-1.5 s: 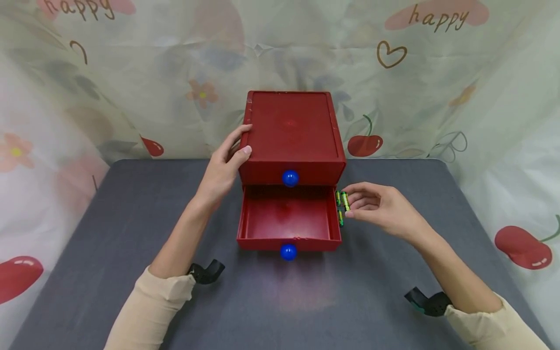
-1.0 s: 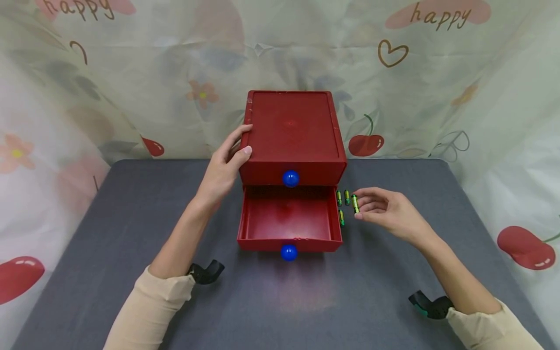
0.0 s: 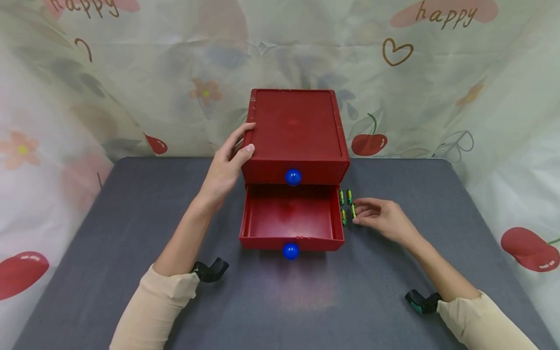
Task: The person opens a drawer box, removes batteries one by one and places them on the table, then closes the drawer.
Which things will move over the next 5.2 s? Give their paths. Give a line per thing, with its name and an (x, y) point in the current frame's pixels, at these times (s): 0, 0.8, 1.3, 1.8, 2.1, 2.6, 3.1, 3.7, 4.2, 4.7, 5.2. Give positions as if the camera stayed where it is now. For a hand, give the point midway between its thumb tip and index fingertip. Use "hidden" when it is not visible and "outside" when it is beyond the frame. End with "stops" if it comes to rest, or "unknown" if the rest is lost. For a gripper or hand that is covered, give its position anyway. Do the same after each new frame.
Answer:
right hand: (351, 211) (348, 215) (349, 214) (352, 215) (353, 218) (354, 226) (348, 240) (339, 256) (322, 262) (302, 262) (293, 261)

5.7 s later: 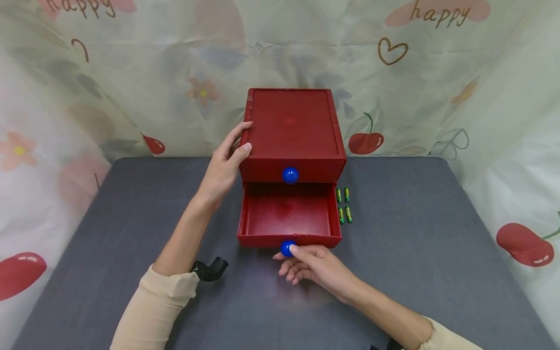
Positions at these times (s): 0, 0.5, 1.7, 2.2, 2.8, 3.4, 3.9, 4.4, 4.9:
red plastic drawer with blue knob: (290, 219) (291, 216) (289, 200) (289, 197) stops
right hand: (283, 252) (287, 247) (286, 217) (286, 208) (285, 202) (286, 201) (294, 204) (296, 211) (291, 216)

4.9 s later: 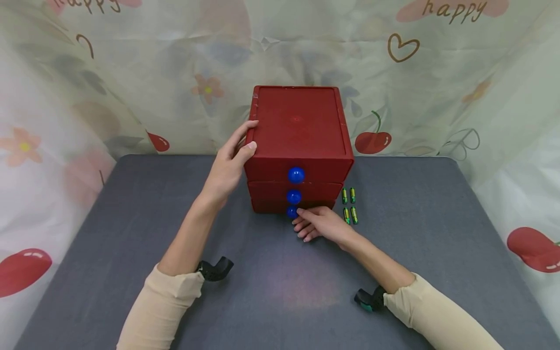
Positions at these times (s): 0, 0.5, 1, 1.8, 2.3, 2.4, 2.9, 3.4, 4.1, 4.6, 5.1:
red plastic drawer with blue knob: (290, 208) (288, 208) (288, 208) (294, 217) (295, 223) (295, 224) (295, 228) (296, 232) stops
right hand: (296, 216) (290, 214) (290, 215) (291, 231) (291, 242) (292, 245) (293, 254) (293, 263) (296, 270) (297, 280) (293, 277)

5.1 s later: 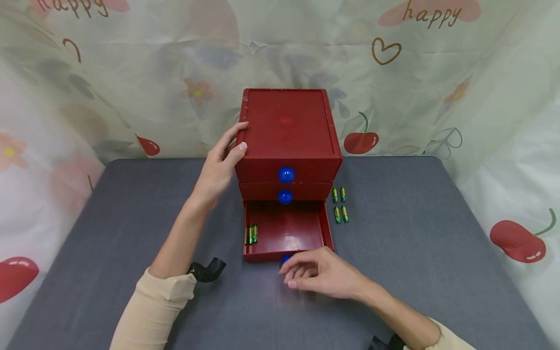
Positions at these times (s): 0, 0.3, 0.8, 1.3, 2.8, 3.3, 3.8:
right hand: (285, 276) (282, 264) (277, 245) (270, 231) (258, 231) stops

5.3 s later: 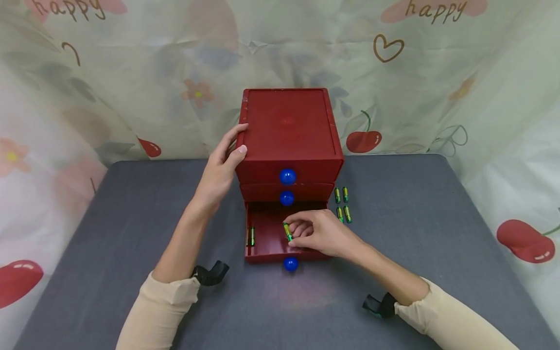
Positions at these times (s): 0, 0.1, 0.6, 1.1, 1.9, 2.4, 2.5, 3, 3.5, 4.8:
green and yellow battery: (288, 232) (291, 232) (314, 230) (328, 229) (347, 230) (346, 234) (346, 234) (344, 237) (343, 239) (341, 234)
right hand: (287, 232) (290, 232) (312, 231) (326, 231) (343, 230) (343, 233) (342, 234) (342, 235) (342, 236) (311, 223)

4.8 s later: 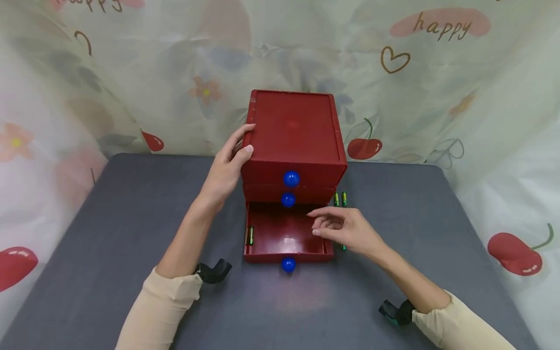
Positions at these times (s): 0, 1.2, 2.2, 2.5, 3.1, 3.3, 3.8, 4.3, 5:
green and yellow battery: (251, 235) (251, 235) (251, 235) (251, 235) (252, 235) (254, 233) (258, 235) (267, 235) (287, 229)
right hand: (312, 224) (269, 228) (257, 231) (256, 232) (253, 235) (254, 234) (258, 236) (266, 234) (285, 228)

